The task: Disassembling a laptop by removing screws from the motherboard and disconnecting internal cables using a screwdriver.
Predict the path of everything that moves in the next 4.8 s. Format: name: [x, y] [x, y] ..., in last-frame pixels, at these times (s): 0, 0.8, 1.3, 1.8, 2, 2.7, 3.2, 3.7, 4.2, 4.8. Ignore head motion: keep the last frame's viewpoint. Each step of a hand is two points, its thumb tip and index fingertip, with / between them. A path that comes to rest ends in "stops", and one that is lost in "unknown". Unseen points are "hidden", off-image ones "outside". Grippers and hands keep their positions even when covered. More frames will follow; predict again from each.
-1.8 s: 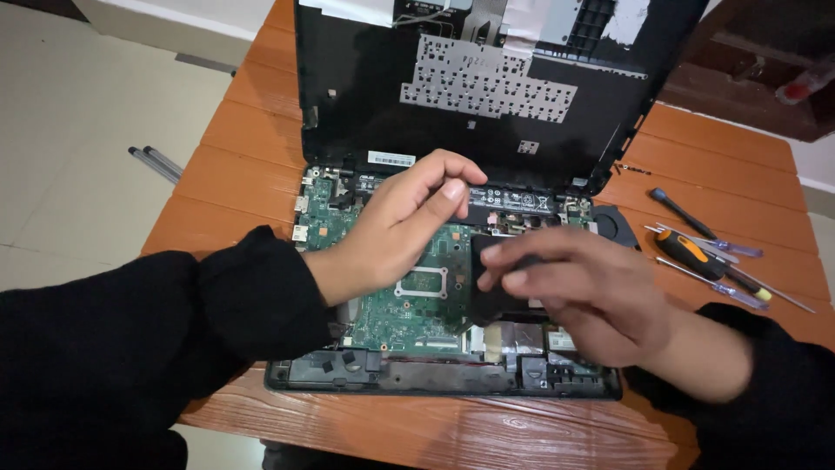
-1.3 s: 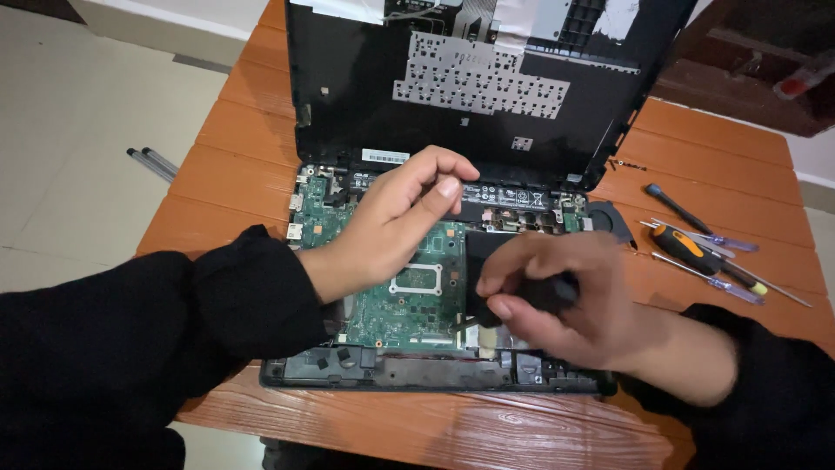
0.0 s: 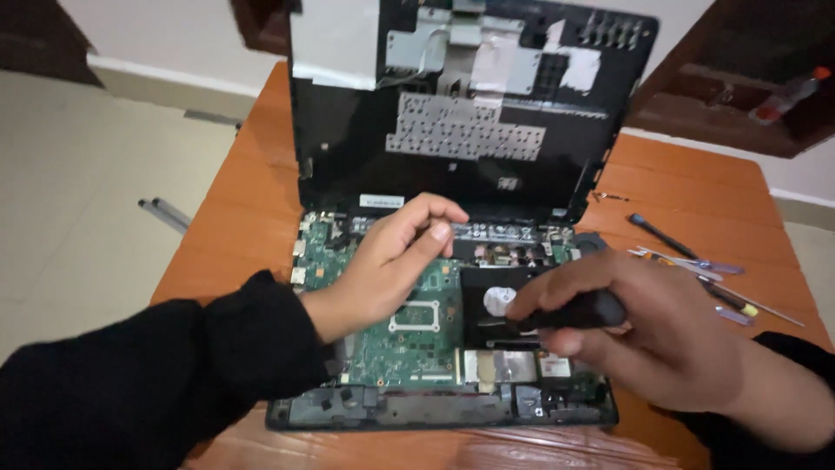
black-handled screwdriver: [564, 315] [554, 272] [543, 270] [552, 293] [530, 307] [498, 301] [494, 314] [569, 321] [538, 321] [582, 325]
left hand: [445, 226]/[464, 222] [468, 254]/[483, 241] [472, 262]/[485, 244] [465, 256]/[490, 244] [464, 252]/[488, 242] [461, 255]/[487, 243] [462, 253]/[488, 247] [464, 252]/[488, 247] stops
right hand: [557, 332]/[545, 299] [541, 281]/[525, 274] [537, 272]/[530, 267] [552, 303]/[542, 280] [536, 316]/[525, 293] [545, 312]/[489, 282] [511, 325]/[512, 307] [581, 341]/[561, 297] [535, 338]/[522, 305] [549, 354]/[525, 318]

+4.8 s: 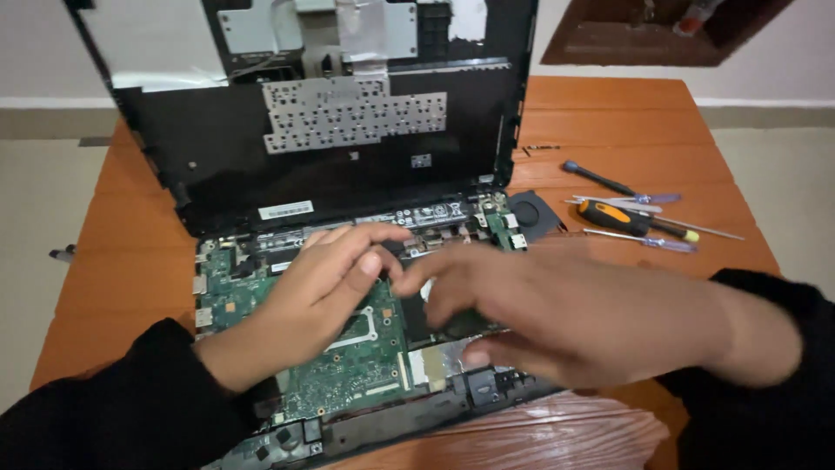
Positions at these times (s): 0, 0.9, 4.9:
black-handled screwdriver: [508, 312] [577, 303] [605, 312]
right hand: [470, 360]/[439, 324] [545, 312]/[553, 294] [568, 313]/[570, 308]

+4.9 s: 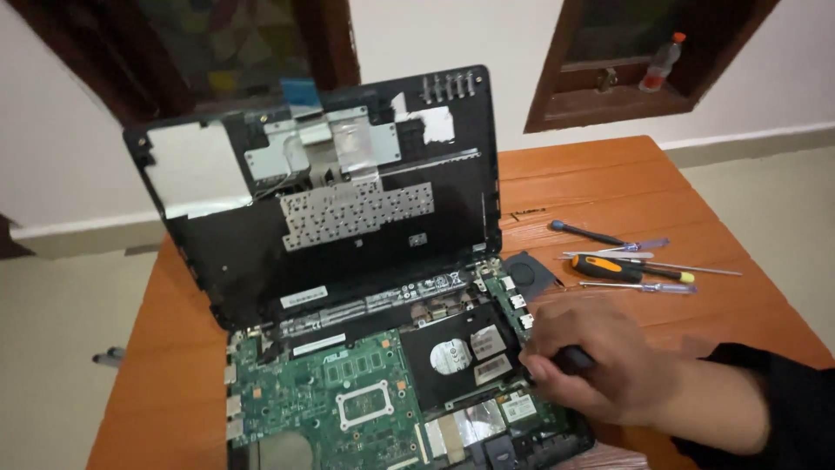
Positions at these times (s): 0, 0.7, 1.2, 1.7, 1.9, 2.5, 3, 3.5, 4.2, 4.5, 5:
black-handled screwdriver: [565, 359] [569, 353] [540, 372] [529, 364] [528, 359] [527, 344] [525, 362] [553, 330] [549, 345] [561, 324] [575, 298]
right hand: [532, 364]/[536, 359] [543, 357]/[543, 348] [507, 378]/[511, 367] [493, 391]/[525, 373] [532, 389]/[496, 351] [494, 373]/[514, 346] [515, 397]/[515, 374] [504, 345]/[514, 342] [498, 360]/[515, 355] [513, 345]/[528, 319] [536, 310]/[583, 290]

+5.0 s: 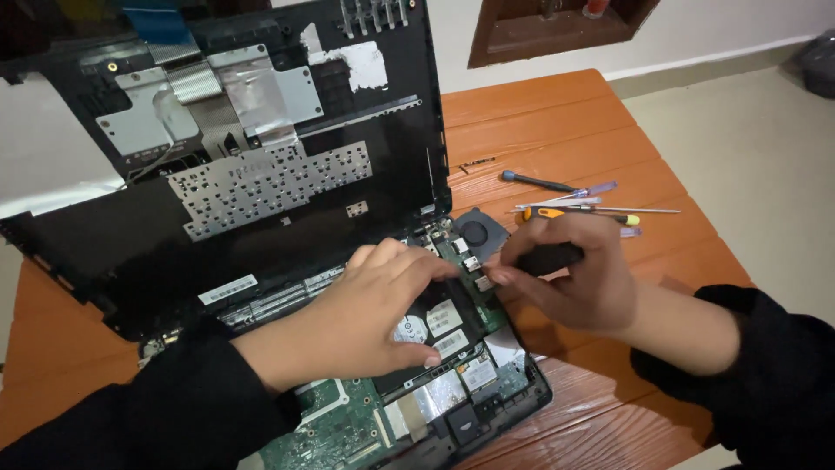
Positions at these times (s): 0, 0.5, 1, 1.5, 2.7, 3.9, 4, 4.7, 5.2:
black-handled screwdriver: [538, 262] [534, 270] [534, 277] [527, 273] [316, 315] [307, 323] [315, 320] [348, 300] hidden
left hand: [438, 365]/[454, 274] [436, 366]/[455, 274] [438, 367]/[453, 278] [439, 368]/[452, 278] [392, 455]/[407, 398] outside/[401, 401] outside/[404, 410] [253, 325]/[278, 312] [285, 361]/[296, 381]
right hand: [496, 277]/[545, 254] [497, 291]/[543, 255] [496, 301]/[538, 260] [499, 308]/[527, 271] [310, 333]/[298, 296] [310, 345]/[238, 301] [307, 361]/[281, 330] [341, 293]/[368, 284] [332, 316]/[357, 293]

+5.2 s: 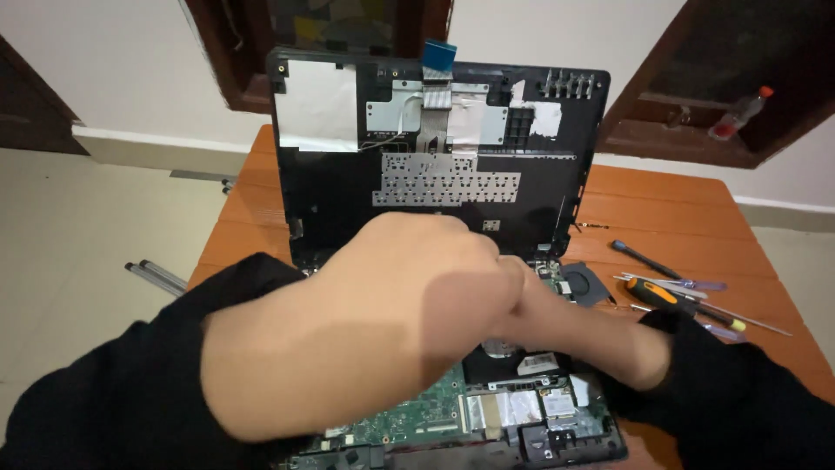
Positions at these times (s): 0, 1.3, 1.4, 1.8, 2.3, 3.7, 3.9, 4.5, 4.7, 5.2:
black-handled screwdriver: hidden [470, 289] [464, 284] [458, 275] hidden [475, 278] [477, 282] [484, 297] stops
left hand: [425, 310]/[435, 326] [428, 262]/[445, 259] [421, 256]/[437, 256] [422, 268]/[439, 255] [434, 303]/[465, 285] [451, 345]/[459, 339] [541, 391]/[544, 394] [456, 266]/[469, 262] [447, 282]/[470, 282] [440, 292]/[463, 272]
right hand: [445, 300]/[473, 289] [443, 313]/[436, 291] [442, 312]/[435, 286] [444, 303]/[439, 294] [444, 306]/[445, 305] [449, 304]/[456, 312] [450, 305]/[450, 302] [458, 305]/[448, 279] [451, 313]/[440, 283] [445, 318]/[445, 307]

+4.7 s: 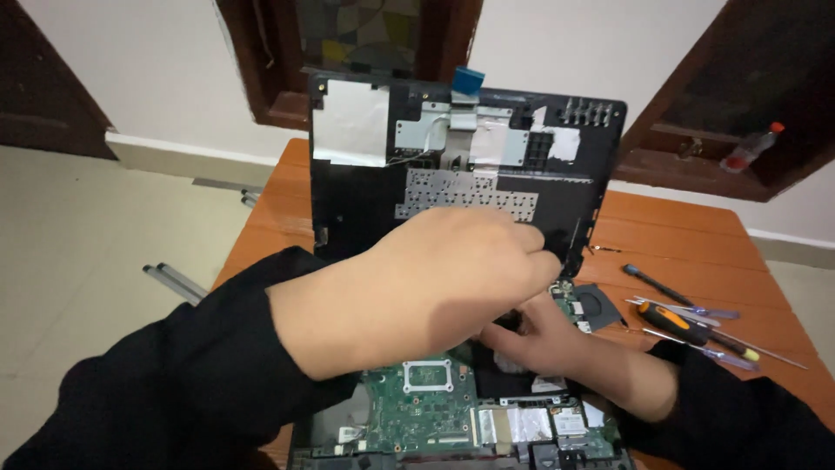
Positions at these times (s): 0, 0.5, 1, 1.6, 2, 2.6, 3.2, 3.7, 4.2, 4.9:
black-handled screwdriver: [509, 319] [504, 316] [477, 312] [446, 306] [445, 309] hidden hidden hidden [416, 286] [414, 296]
left hand: [474, 296]/[497, 297] [466, 306]/[490, 287] [472, 296]/[493, 271] [404, 285]/[426, 294] [417, 282]/[427, 293] [434, 295]/[433, 306] [442, 295]/[501, 315] [466, 262]/[531, 212] [428, 262]/[424, 251] [430, 278]/[438, 262]
right hand: [471, 328]/[461, 299] [464, 334]/[465, 322] [463, 329]/[465, 321] [487, 305]/[460, 310] [476, 308]/[459, 313] [474, 311]/[458, 314] [473, 314]/[461, 316] [466, 315]/[454, 323] stops

